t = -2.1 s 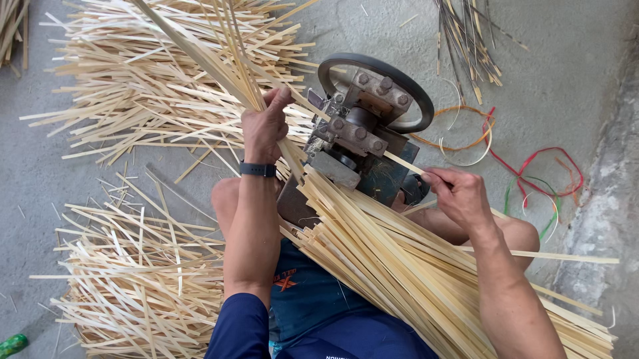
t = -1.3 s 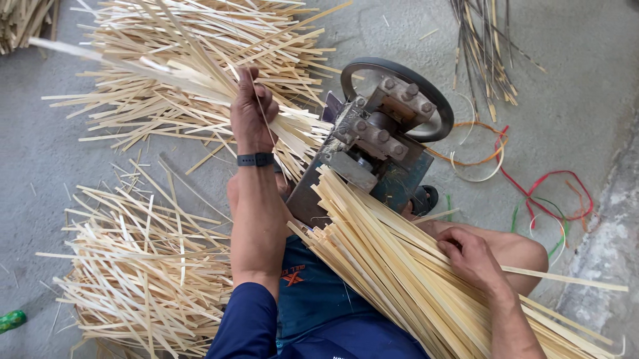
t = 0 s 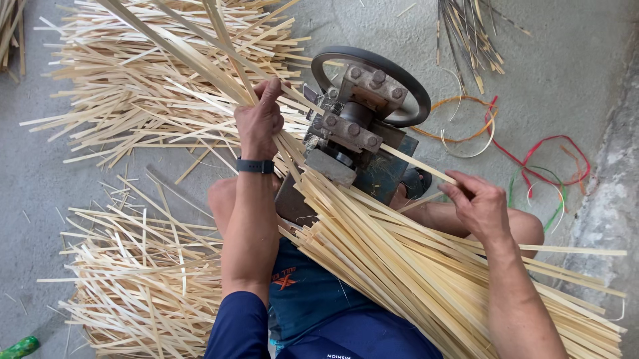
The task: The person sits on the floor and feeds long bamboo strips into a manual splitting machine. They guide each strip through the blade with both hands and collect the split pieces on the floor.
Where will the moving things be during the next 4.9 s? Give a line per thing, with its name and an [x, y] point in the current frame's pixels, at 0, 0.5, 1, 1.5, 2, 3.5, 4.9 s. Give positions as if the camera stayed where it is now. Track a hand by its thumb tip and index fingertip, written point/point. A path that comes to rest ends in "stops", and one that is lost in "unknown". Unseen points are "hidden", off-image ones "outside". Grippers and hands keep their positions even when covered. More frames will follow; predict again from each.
bunch of split bamboo strips: [220, 72] [185, 82] [186, 80] [322, 96] [212, 74] [166, 78] [240, 71]
bamboo strip: hidden [469, 228] [469, 208] [470, 179] [456, 184] hidden hidden
left hand: [274, 81]/[279, 83] [214, 71]/[226, 61] [235, 74]/[248, 79] [329, 144]/[344, 145] [258, 83]/[265, 88] [199, 80]/[223, 90] [288, 85]/[288, 86]
right hand: [443, 188]/[446, 174] [447, 222]/[446, 212] [441, 220]/[442, 200] [443, 178]/[444, 168] [434, 174]/[437, 168] [444, 177]/[449, 164] [437, 176]/[441, 162]

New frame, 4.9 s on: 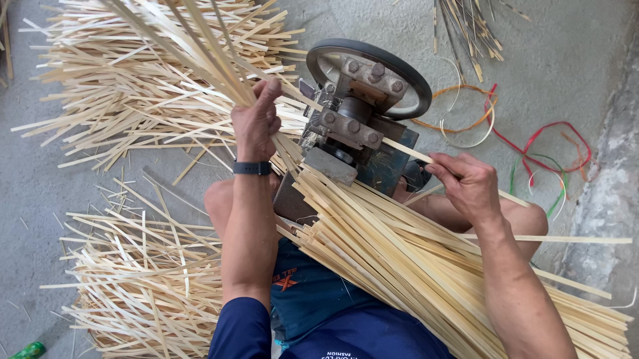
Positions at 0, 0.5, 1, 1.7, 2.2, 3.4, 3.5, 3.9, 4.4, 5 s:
bunch of split bamboo strips: [222, 70] [119, 45] [433, 93] [198, 70] [229, 66] [220, 61] [214, 59] [164, 77] [168, 76] [213, 60]
bamboo strip: [389, 143] [216, 49] [487, 130] [482, 180] [247, 67] hidden hidden hidden hidden hidden
bamboo strip: hidden hidden hidden hidden hidden [312, 102] [270, 80] hidden hidden hidden
bamboo strip: hidden hidden hidden hidden hidden hidden hidden hidden [474, 214] [465, 178]
left hand: [271, 82]/[273, 82] [151, 14]/[163, 8] [431, 165]/[440, 158] [246, 75]/[253, 75] [268, 66]/[282, 66] [265, 68]/[275, 68] [258, 66]/[266, 60] [192, 70]/[209, 61] [199, 70]/[222, 67] [265, 77]/[265, 79]
right hand: [428, 167]/[431, 153] [428, 165]/[433, 150] [498, 95]/[470, 97] [466, 173]/[462, 169] [418, 209]/[419, 201] [428, 196]/[426, 183] [423, 215]/[422, 204] [431, 215]/[428, 214] [452, 206]/[448, 200] [439, 167]/[440, 160]

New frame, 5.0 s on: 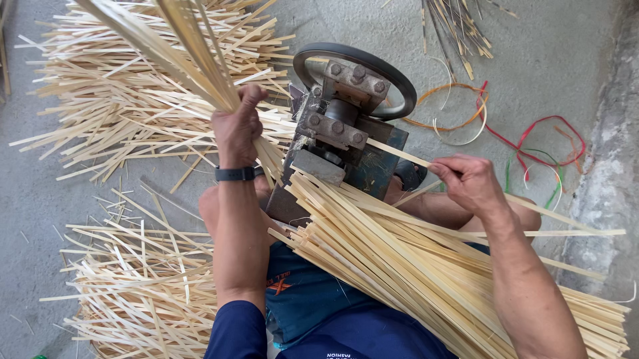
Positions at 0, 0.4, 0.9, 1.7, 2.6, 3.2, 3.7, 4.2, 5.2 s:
bunch of split bamboo strips: [202, 75] [216, 78] [161, 86] [185, 79] [19, 61] [166, 86] [182, 85] [210, 76] [164, 85]
bamboo strip: [459, 177] [319, 120] hidden hidden hidden hidden hidden hidden hidden
bamboo strip: hidden hidden hidden [483, 191] [184, 64] [438, 86] [500, 193] [406, 158] hidden
left hand: [255, 88]/[255, 90] [254, 81]/[266, 86] [189, 81]/[207, 78] [221, 80]/[239, 98] [23, 13]/[47, 12] [213, 85]/[237, 75] [227, 89]/[239, 89] [256, 87]/[261, 81] [198, 89]/[215, 88]
right hand: [433, 167]/[434, 160] [430, 189]/[429, 178] [437, 214]/[436, 209] [459, 188]/[458, 174] [428, 159]/[432, 138] [500, 151]/[491, 152] [526, 202]/[527, 198] [451, 178]/[455, 171] [461, 184]/[464, 169]

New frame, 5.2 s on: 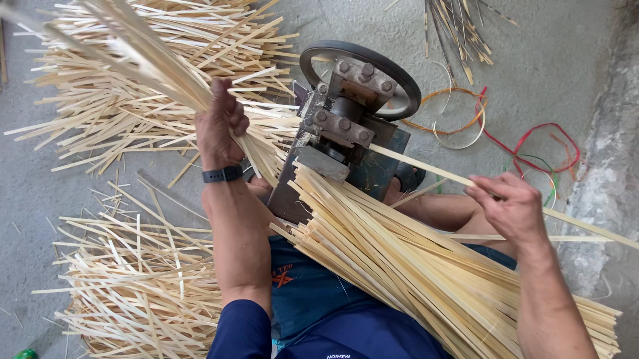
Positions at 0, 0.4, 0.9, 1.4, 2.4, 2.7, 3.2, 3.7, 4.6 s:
bunch of split bamboo strips: [180, 78] [212, 72] [72, 42] [367, 101] [208, 70] [218, 67] [164, 83] [208, 72] [162, 89]
bamboo strip: [494, 192] [391, 149] [209, 56] [441, 91] [340, 130] [233, 65] hidden hidden hidden
bamboo strip: hidden hidden hidden hidden hidden hidden [488, 215] [468, 181] hidden
left hand: [213, 83]/[229, 84] [264, 86]/[266, 86] [97, 11]/[122, 7] [406, 143]/[413, 131] [259, 86]/[262, 82] [258, 73]/[270, 73] [194, 78]/[212, 71] [254, 81]/[259, 86] [191, 79]/[208, 70]
right hand: [469, 191]/[473, 176] [430, 173]/[434, 158] [433, 171]/[438, 154] [420, 96]/[405, 107] [438, 173]/[438, 170] [416, 227]/[416, 218] [458, 207]/[455, 200] [431, 171]/[432, 159] [444, 220]/[443, 215]

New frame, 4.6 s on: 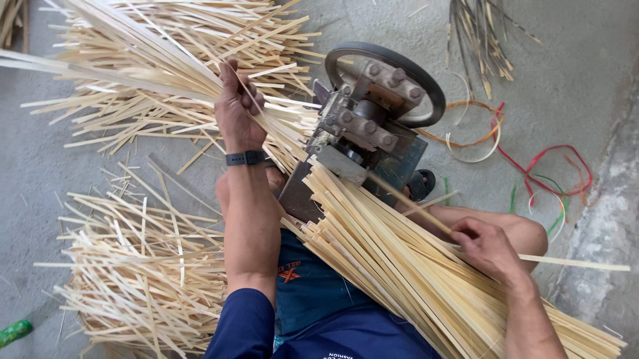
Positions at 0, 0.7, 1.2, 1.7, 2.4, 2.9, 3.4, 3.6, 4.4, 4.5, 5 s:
bunch of split bamboo strips: [190, 75] [188, 68] [230, 69] [182, 73] [172, 79] [248, 67] [223, 64] [184, 78] [214, 69] [220, 66] [217, 58]
bamboo strip: [469, 244] [491, 205] [317, 98] hidden hidden hidden hidden hidden hidden hidden hidden
bamboo strip: hidden hidden hidden hidden [512, 221] [404, 153] [272, 69] hidden hidden hidden hidden
bamboo strip: hidden hidden hidden hidden [469, 234] [469, 234] [479, 232] [494, 224] [386, 133] [351, 112] [240, 62]
left hand: [220, 67]/[236, 61] [235, 69]/[238, 75] [283, 72]/[283, 70] [211, 70]/[230, 60] [215, 72]/[217, 81] [293, 78]/[295, 75] [265, 69]/[269, 62] [211, 72]/[228, 66] [235, 66]/[259, 65] [245, 66]/[263, 61] [241, 50]/[257, 40]
right hand: [455, 235]/[453, 229] [458, 187]/[459, 176] [439, 221]/[437, 209] [451, 242]/[452, 231] [502, 218]/[503, 209] [455, 187]/[457, 177] [460, 229]/[458, 220] [507, 225]/[505, 219] [480, 184]/[482, 180] [471, 188]/[472, 183] [438, 227]/[441, 211]

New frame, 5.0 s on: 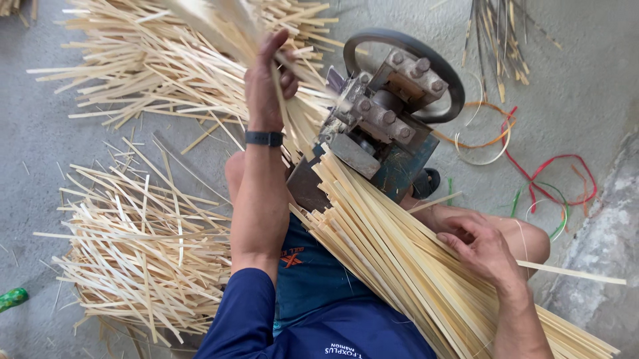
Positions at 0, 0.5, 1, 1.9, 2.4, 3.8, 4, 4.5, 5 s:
bunch of split bamboo strips: [245, 45] [149, 99] [57, 248] hidden hidden hidden hidden hidden hidden
bamboo strip: hidden hidden hidden [454, 243] [517, 216] [465, 176] [456, 174] [240, 24] [278, 38]
bamboo strip: hidden hidden hidden hidden hidden [504, 204] [498, 196] [516, 215] [425, 162]
left hand: [270, 40]/[285, 33] [161, 113]/[194, 97] [106, 246]/[99, 251] [238, 129]/[207, 112] [307, 67]/[308, 63] [442, 184]/[489, 151] [427, 177]/[473, 147] [287, 54]/[296, 66] [316, 72]/[324, 69]
right hand: [441, 235]/[445, 221] [430, 234]/[429, 224] [434, 229]/[431, 218] [439, 236]/[442, 229] [473, 193]/[479, 184] [496, 199]/[502, 197] [481, 184]/[486, 180] [479, 191]/[483, 188] [460, 184]/[461, 182]

